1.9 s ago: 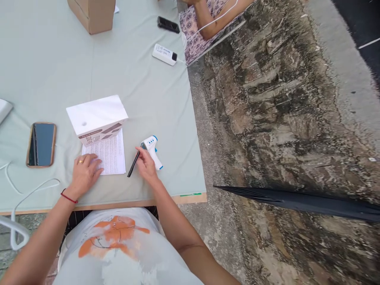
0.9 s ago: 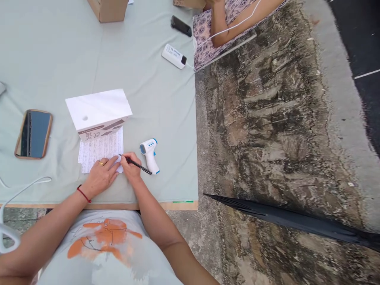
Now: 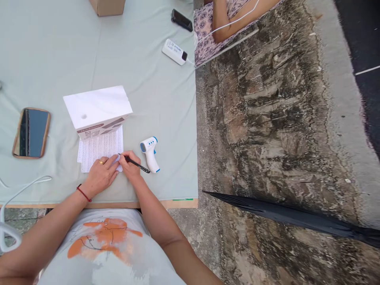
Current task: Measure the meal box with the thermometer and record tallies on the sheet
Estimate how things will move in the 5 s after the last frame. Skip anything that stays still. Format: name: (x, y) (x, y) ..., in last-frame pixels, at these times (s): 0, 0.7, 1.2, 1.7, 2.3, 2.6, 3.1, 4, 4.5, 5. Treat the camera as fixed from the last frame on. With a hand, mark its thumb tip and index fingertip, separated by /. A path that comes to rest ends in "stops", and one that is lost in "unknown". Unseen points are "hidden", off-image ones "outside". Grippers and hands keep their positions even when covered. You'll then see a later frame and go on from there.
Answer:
black pen: (135, 163) (135, 163) (137, 163) (136, 163) (136, 162) (140, 163) (124, 162) (129, 151) stops
white and blue infrared thermometer: (150, 153) (150, 153) (150, 153) (150, 153) (150, 153) (150, 153) (150, 153) (124, 149) (112, 146) (112, 146)
left hand: (116, 169)/(119, 162) (116, 169)/(119, 162) (116, 169)/(120, 163) (116, 169)/(120, 162) (116, 169)/(119, 162) (116, 169)/(119, 163) (92, 143)/(67, 125) (86, 131)/(80, 118) (88, 132)/(84, 120) (88, 132)/(84, 121)
right hand: (122, 156)/(122, 158) (123, 155)/(122, 158) (124, 155)/(123, 157) (124, 155)/(123, 158) (125, 155)/(124, 158) (127, 154)/(125, 155) (132, 157)/(124, 147) (121, 154)/(119, 156) (108, 150)/(109, 154) (109, 150)/(110, 155)

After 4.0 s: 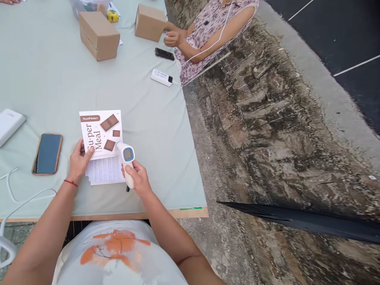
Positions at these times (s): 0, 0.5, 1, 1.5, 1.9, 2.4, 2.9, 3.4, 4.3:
black pen: (128, 188) (128, 188) (128, 188) (128, 188) (128, 188) (128, 188) (128, 188) (128, 188) (147, 177)
white and blue infrared thermometer: (127, 161) (117, 159) (117, 159) (116, 160) (115, 159) (131, 156) (147, 152) (156, 161) (156, 161)
left hand: (94, 148)/(88, 138) (95, 148)/(92, 139) (96, 148)/(92, 139) (96, 149)/(91, 140) (96, 149)/(90, 139) (94, 149)/(89, 138) (92, 154)/(80, 137) (92, 152)/(82, 142) (114, 177)/(116, 174)
right hand: (125, 166)/(124, 168) (114, 163)/(115, 167) (115, 163)/(115, 168) (114, 164)/(113, 167) (114, 164)/(113, 166) (127, 160)/(126, 160) (142, 160)/(149, 153) (138, 167)/(139, 164) (138, 166)/(132, 165)

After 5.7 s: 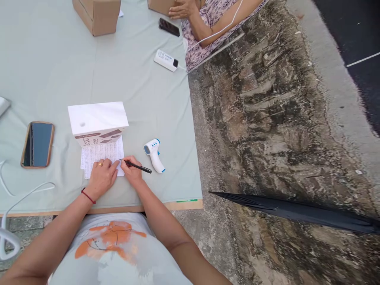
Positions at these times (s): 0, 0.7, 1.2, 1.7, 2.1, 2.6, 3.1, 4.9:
black pen: (137, 166) (137, 165) (138, 166) (137, 166) (137, 166) (137, 166) (139, 166) (127, 168)
white and blue infrared thermometer: (154, 154) (154, 154) (154, 154) (154, 154) (154, 154) (154, 154) (154, 154) (146, 150)
left hand: (115, 169)/(118, 162) (116, 169)/(118, 162) (115, 169)/(118, 162) (115, 169)/(118, 162) (115, 169)/(118, 162) (115, 169)/(119, 162) (115, 169)/(118, 162) (91, 145)/(72, 128)
right hand: (123, 161)/(123, 163) (123, 161)/(124, 162) (124, 160)/(125, 162) (124, 161)/(125, 162) (124, 161)/(125, 162) (124, 161)/(125, 162) (125, 161)/(125, 162) (142, 155)/(143, 152)

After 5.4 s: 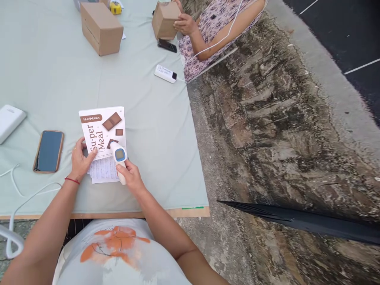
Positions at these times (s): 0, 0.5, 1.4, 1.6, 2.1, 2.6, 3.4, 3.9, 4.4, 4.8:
white Super Meal box: (103, 131) (103, 131) (101, 131) (95, 127) (101, 128) stops
black pen: (132, 174) (132, 174) (132, 174) (132, 174) (132, 174) (139, 171) (144, 167) stops
white and blue infrared thermometer: (119, 159) (119, 159) (136, 161) (145, 159) (156, 154) (158, 158) stops
right hand: (116, 165)/(117, 167) (116, 165)/(117, 167) (131, 166)/(129, 164) (139, 163)/(137, 161) (150, 161)/(154, 156) (140, 167)/(132, 159) (129, 165)/(130, 164) stops

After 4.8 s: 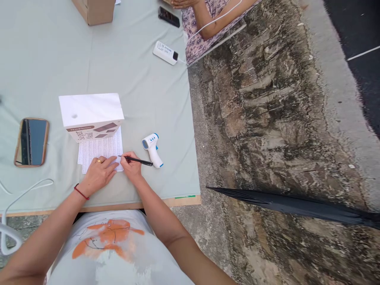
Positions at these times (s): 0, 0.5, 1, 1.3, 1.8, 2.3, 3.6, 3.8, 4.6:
black pen: (137, 161) (137, 160) (137, 160) (138, 160) (137, 160) (137, 160) (131, 163) (129, 164) (127, 153)
white and blue infrared thermometer: (152, 149) (152, 149) (152, 149) (152, 149) (152, 149) (152, 149) (152, 149) (152, 149) (135, 148)
left hand: (114, 169)/(117, 165) (114, 169)/(117, 165) (114, 169)/(117, 165) (114, 169)/(117, 165) (114, 169)/(117, 165) (114, 169)/(117, 165) (108, 166)/(105, 171) (85, 149)/(78, 148) (81, 139)/(73, 126)
right hand: (122, 157)/(122, 158) (122, 157)/(122, 158) (123, 157)/(123, 159) (123, 157)/(123, 158) (123, 158)/(123, 158) (123, 158)/(123, 158) (132, 157)/(126, 148) (134, 158)/(126, 148) (132, 155)/(131, 158)

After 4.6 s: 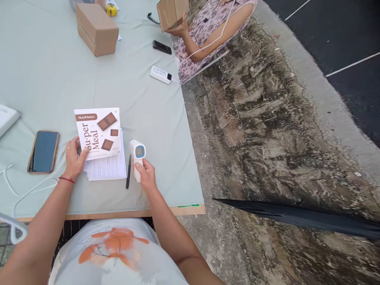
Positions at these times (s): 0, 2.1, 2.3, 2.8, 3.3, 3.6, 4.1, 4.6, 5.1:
black pen: (128, 172) (128, 172) (128, 172) (128, 172) (128, 172) (128, 172) (131, 166) (134, 170) (143, 170)
white and blue infrared thermometer: (138, 157) (114, 161) (115, 161) (133, 162) (145, 155) (150, 155) (151, 158) stops
right hand: (135, 163)/(134, 166) (112, 165)/(110, 167) (113, 166)/(112, 169) (130, 167)/(126, 168) (142, 162)/(148, 156) (147, 163)/(152, 157) (131, 167)/(128, 158) (132, 166)/(133, 161) (128, 163)/(128, 160)

